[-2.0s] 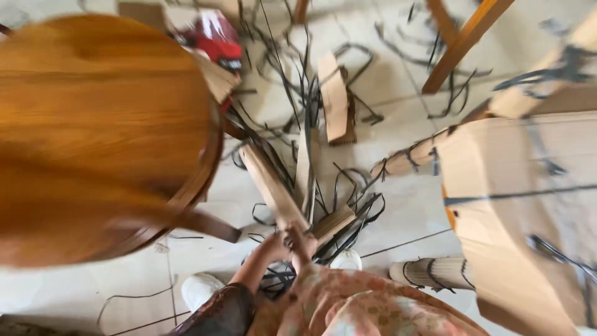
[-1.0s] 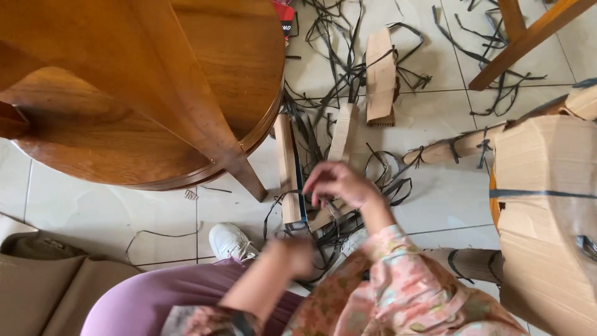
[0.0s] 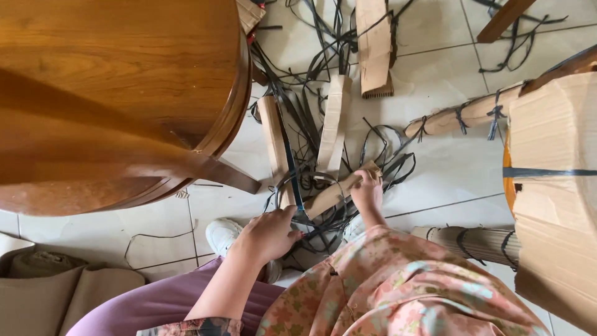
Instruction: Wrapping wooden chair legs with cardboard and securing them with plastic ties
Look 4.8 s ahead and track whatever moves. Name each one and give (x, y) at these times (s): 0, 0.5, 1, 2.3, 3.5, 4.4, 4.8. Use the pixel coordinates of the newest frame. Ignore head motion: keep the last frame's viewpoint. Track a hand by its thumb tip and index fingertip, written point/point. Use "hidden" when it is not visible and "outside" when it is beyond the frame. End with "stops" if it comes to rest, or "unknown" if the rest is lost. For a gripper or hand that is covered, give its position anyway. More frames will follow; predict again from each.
folded cardboard sleeve: (278, 154) (278, 154) (278, 154) (290, 158) (253, 203) (220, 196) (199, 203)
left hand: (298, 234)/(291, 211) (300, 248)/(291, 227) (300, 268)/(291, 247) (299, 247)/(295, 234) (280, 223)/(249, 179) (249, 203)/(224, 187) (240, 192)/(225, 183)
right hand: (355, 184)/(350, 175) (328, 172)/(326, 170) (318, 191)/(320, 184) (293, 193)/(299, 178) (295, 204)/(285, 179) (264, 189)/(267, 162) (249, 181)/(256, 151)

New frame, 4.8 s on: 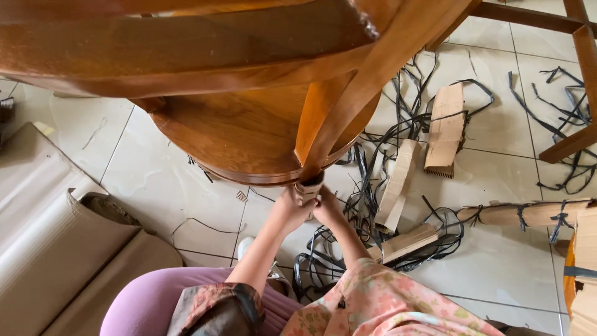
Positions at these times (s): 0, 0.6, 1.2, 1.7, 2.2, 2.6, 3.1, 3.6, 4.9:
wooden chair with round seat: (266, 98) (266, 96) (265, 86) (273, 83) (283, 86) (266, 82) (276, 86) (283, 101) (280, 106)
folded cardboard sleeve: (307, 195) (280, 233) (280, 233) (280, 233) (280, 233) (254, 216) (268, 209) (283, 207) (283, 201)
left hand: (316, 202)/(301, 191) (248, 175)/(238, 174) (256, 165)/(221, 178) (233, 151)/(208, 163) (228, 141)/(207, 152) (226, 142)/(208, 163) (249, 159)/(222, 171) (260, 167)/(235, 174) (362, 278)/(345, 231)
right hand: (306, 199)/(319, 176) (377, 143)/(346, 136) (349, 153)/(334, 147) (335, 166)/(328, 156) (333, 174)/(337, 162) (253, 215)/(284, 180) (275, 207)/(281, 188) (283, 210)/(301, 179) (386, 201)/(385, 212)

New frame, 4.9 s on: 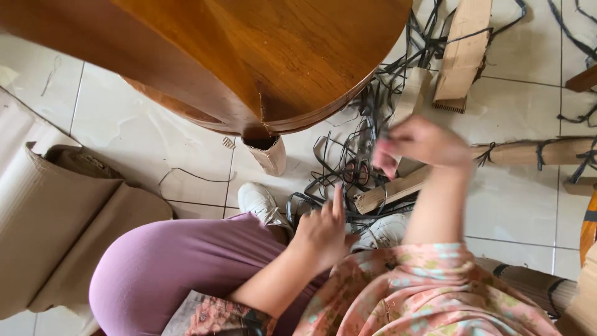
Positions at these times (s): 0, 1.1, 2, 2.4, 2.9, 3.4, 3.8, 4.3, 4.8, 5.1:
black plastic tie: (366, 173) (336, 208) (369, 171) (309, 161) (259, 140) (265, 145) (288, 158) (285, 184) (285, 191) (276, 168)
left hand: (353, 236)/(337, 187) (343, 275)/(336, 260) (342, 253)/(330, 239) (283, 195)/(269, 172) (254, 134)/(242, 123) (256, 152)/(249, 156) (262, 173)/(265, 180) (267, 193)/(286, 198) (258, 193)/(263, 200) (267, 185)/(270, 192)
right hand: (380, 154)/(379, 166) (321, 164)/(316, 164) (400, 117)/(399, 113) (338, 120)/(350, 115) (296, 119)/(306, 115) (295, 132)/(299, 138) (313, 167)/(318, 169) (298, 218)/(288, 218) (374, 186)/(379, 186) (282, 159)/(285, 166)

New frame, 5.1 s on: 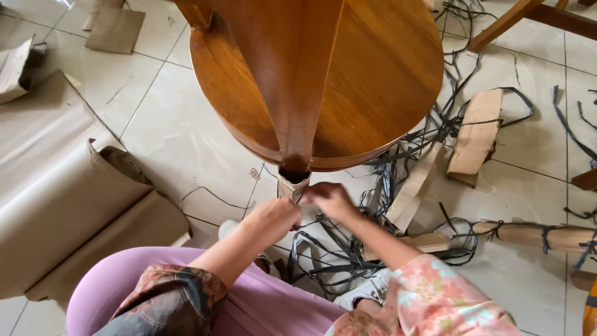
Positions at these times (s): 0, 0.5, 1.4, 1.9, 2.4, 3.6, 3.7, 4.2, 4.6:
black plastic tie: (298, 203) (296, 196) (295, 196) (286, 197) (288, 196) (285, 190) (286, 185) (292, 182) (295, 181)
left hand: (288, 219)/(290, 226) (275, 209)/(284, 205) (298, 194)/(293, 196) (295, 203)/(296, 207) (289, 203)/(293, 214) (266, 192)/(272, 201) (264, 192)/(271, 201) (291, 210)/(289, 213) (292, 184)/(286, 195)
right hand: (306, 196)/(307, 202) (299, 197)/(298, 206) (309, 205)/(306, 205) (288, 197)/(297, 197) (291, 196)/(293, 203) (314, 197)/(312, 200) (323, 181)/(312, 184) (323, 175)/(304, 179) (323, 183)/(309, 183)

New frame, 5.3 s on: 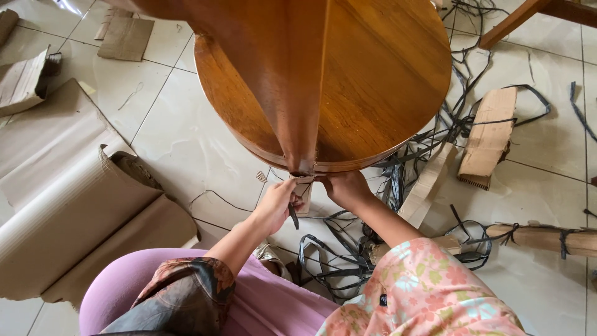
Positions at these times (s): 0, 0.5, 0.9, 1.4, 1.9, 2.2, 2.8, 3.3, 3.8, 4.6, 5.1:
black plastic tie: (304, 184) (307, 182) (310, 182) (314, 189) (316, 191) (314, 194) (312, 193) (312, 192) (311, 189) (312, 186) (317, 198)
left hand: (299, 182)/(299, 188) (315, 184)/(310, 190) (316, 189)/(313, 190) (317, 188)/(314, 189) (315, 190)/(312, 192) (314, 192)/(311, 191) (308, 189)/(308, 195) (308, 193)/(305, 197) (306, 194)/(308, 190) (298, 197)/(294, 197) (304, 223)/(298, 208)
right hand: (316, 175)/(324, 180) (321, 178)/(327, 179) (322, 179)/(329, 179) (329, 197)/(326, 203) (328, 185)/(323, 183) (317, 191)/(318, 189) (318, 197)/(315, 193) (315, 191)/(315, 188) (316, 188)/(313, 188) (327, 179)/(331, 177) (329, 206)/(326, 206)

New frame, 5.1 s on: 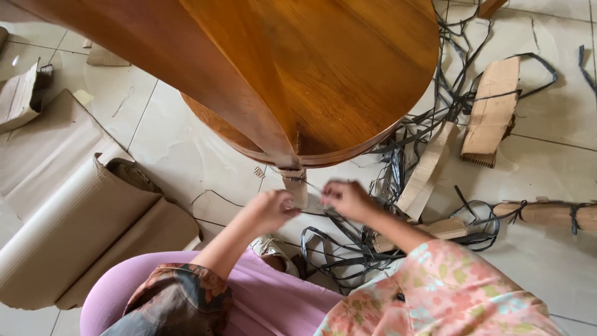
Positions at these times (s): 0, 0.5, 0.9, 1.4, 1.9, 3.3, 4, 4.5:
black plastic tie: (311, 189) (305, 204) (311, 200) (311, 199) (312, 199) (330, 185) (314, 214) (336, 198)
red and black scissors: hidden (375, 192) (370, 199) (379, 186) (412, 192) (386, 189) (508, 90) (428, 158)
left hand: (298, 215)/(293, 200) (301, 205)/(302, 212) (307, 205)/(302, 214) (311, 206)/(304, 215) (306, 209)/(304, 217) (350, 204)/(352, 210) (315, 242)/(307, 248) (368, 224)/(364, 181)
right hand: (324, 196)/(321, 195) (355, 205)/(352, 207) (363, 214)/(373, 216) (374, 198)/(383, 201) (406, 161)/(426, 179) (386, 179)/(396, 188) (563, 64)/(556, 68) (428, 143)/(421, 147)

